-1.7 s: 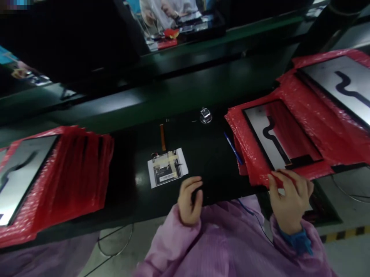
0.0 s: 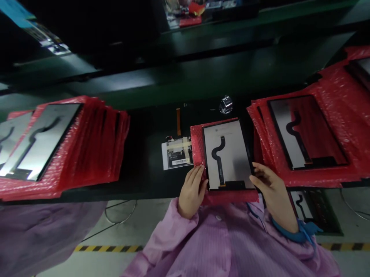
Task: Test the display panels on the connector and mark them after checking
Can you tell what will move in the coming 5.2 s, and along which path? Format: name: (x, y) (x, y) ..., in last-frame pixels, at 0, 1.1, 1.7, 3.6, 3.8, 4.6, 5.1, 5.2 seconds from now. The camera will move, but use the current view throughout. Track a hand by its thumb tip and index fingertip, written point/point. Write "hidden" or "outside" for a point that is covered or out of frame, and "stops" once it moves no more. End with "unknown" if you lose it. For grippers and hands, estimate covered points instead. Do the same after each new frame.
display panel with black ribbon cable: (228, 155) (220, 156) (221, 156) (219, 152) stops
red bubble-wrap sleeve: (224, 160) (220, 157) (221, 157) (219, 153) stops
orange flex connector cable: (179, 122) (179, 122) (179, 122) (186, 123) (190, 131) hidden hidden hidden
left hand: (204, 179)/(204, 166) (208, 184)/(204, 166) (215, 191)/(203, 167) (185, 127)/(187, 133) (188, 133)/(191, 137) (199, 144)/(197, 148) (200, 147)/(196, 151) (200, 147)/(196, 151)
right hand: (251, 175)/(251, 165) (242, 163)/(242, 158) (245, 151)/(240, 140) (211, 140)/(202, 150) (205, 146)/(208, 156) (202, 149)/(205, 152) stops

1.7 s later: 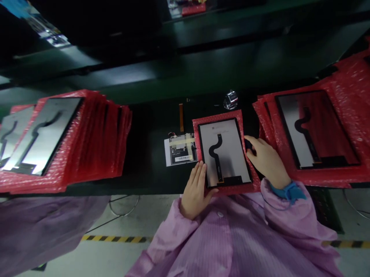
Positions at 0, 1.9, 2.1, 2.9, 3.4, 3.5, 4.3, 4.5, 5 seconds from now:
orange flex connector cable: (182, 118) (188, 120) (192, 128) hidden hidden hidden hidden hidden hidden
left hand: (219, 188)/(206, 164) (188, 123)/(191, 129) (192, 129)/(195, 133) (202, 141)/(200, 145) (203, 144)/(200, 147) stops
right hand: (250, 149)/(244, 137) (215, 136)/(206, 147) (210, 143)/(212, 153) (206, 146)/(209, 149) (205, 146)/(208, 150) stops

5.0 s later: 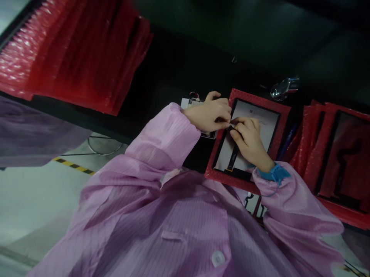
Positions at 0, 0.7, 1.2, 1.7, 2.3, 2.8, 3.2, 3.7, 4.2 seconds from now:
display panel with black ribbon cable: (246, 140) (246, 140) (246, 140) (246, 140) (246, 140) (246, 140) (247, 144) (255, 143) (208, 127)
left hand: (228, 125)/(223, 128) (229, 125)/(227, 128) (232, 126)/(228, 126) (207, 130)/(191, 106) (207, 141)/(206, 127) (210, 146)/(213, 134) (212, 150)/(220, 138) (221, 150)/(227, 143) (204, 116)/(208, 108)
right hand: (231, 131)/(232, 136) (231, 131)/(231, 135) (231, 130)/(230, 134) (235, 133)/(233, 123) (254, 135)/(253, 123) (268, 173)/(267, 165) (257, 174)/(268, 160) (279, 194)/(285, 169) (204, 172)/(214, 141)

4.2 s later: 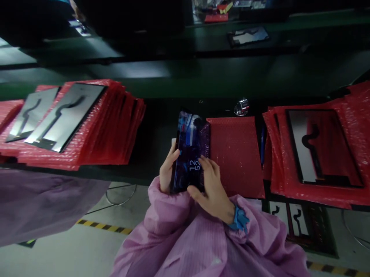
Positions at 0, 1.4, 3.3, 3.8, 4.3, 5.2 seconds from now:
display panel with black ribbon cable: (191, 152) (209, 137) (212, 139) stops
left hand: (179, 147)/(183, 141) (186, 140)/(196, 137) (183, 142)/(199, 138) (184, 142)/(200, 134) (191, 142)/(210, 135) (181, 138)/(202, 134)
right hand: (191, 187)/(196, 161) (208, 166)/(218, 143) unknown

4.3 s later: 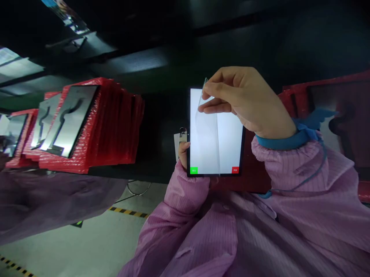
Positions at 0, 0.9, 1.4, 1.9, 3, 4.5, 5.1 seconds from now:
display panel with black ribbon cable: (216, 132) (217, 131) (217, 128) (218, 127) hidden (240, 137) (237, 139)
clear protective film: (207, 131) hidden hidden (227, 130) hidden hidden hidden
left hand: (191, 138)/(213, 127) (181, 134)/(204, 127) (178, 133)/(205, 123) (182, 133)/(206, 127) (201, 157)/(203, 149) (216, 167)/(217, 152) (204, 131)/(208, 129)

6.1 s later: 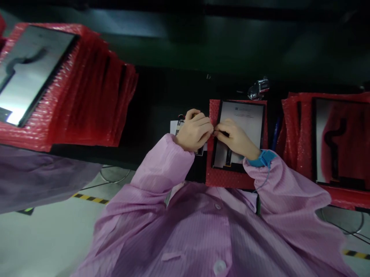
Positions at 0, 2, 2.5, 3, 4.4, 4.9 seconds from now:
display panel with black ribbon cable: (239, 136) hidden (251, 136) (247, 143) (1, 65) outside
red bubble-wrap sleeve: (237, 144) (237, 144) (240, 155) (238, 158) (20, 83) (14, 76)
left hand: (211, 128)/(210, 134) (206, 135)/(195, 117) (209, 143)/(217, 137) (219, 148)/(219, 137) outside unknown

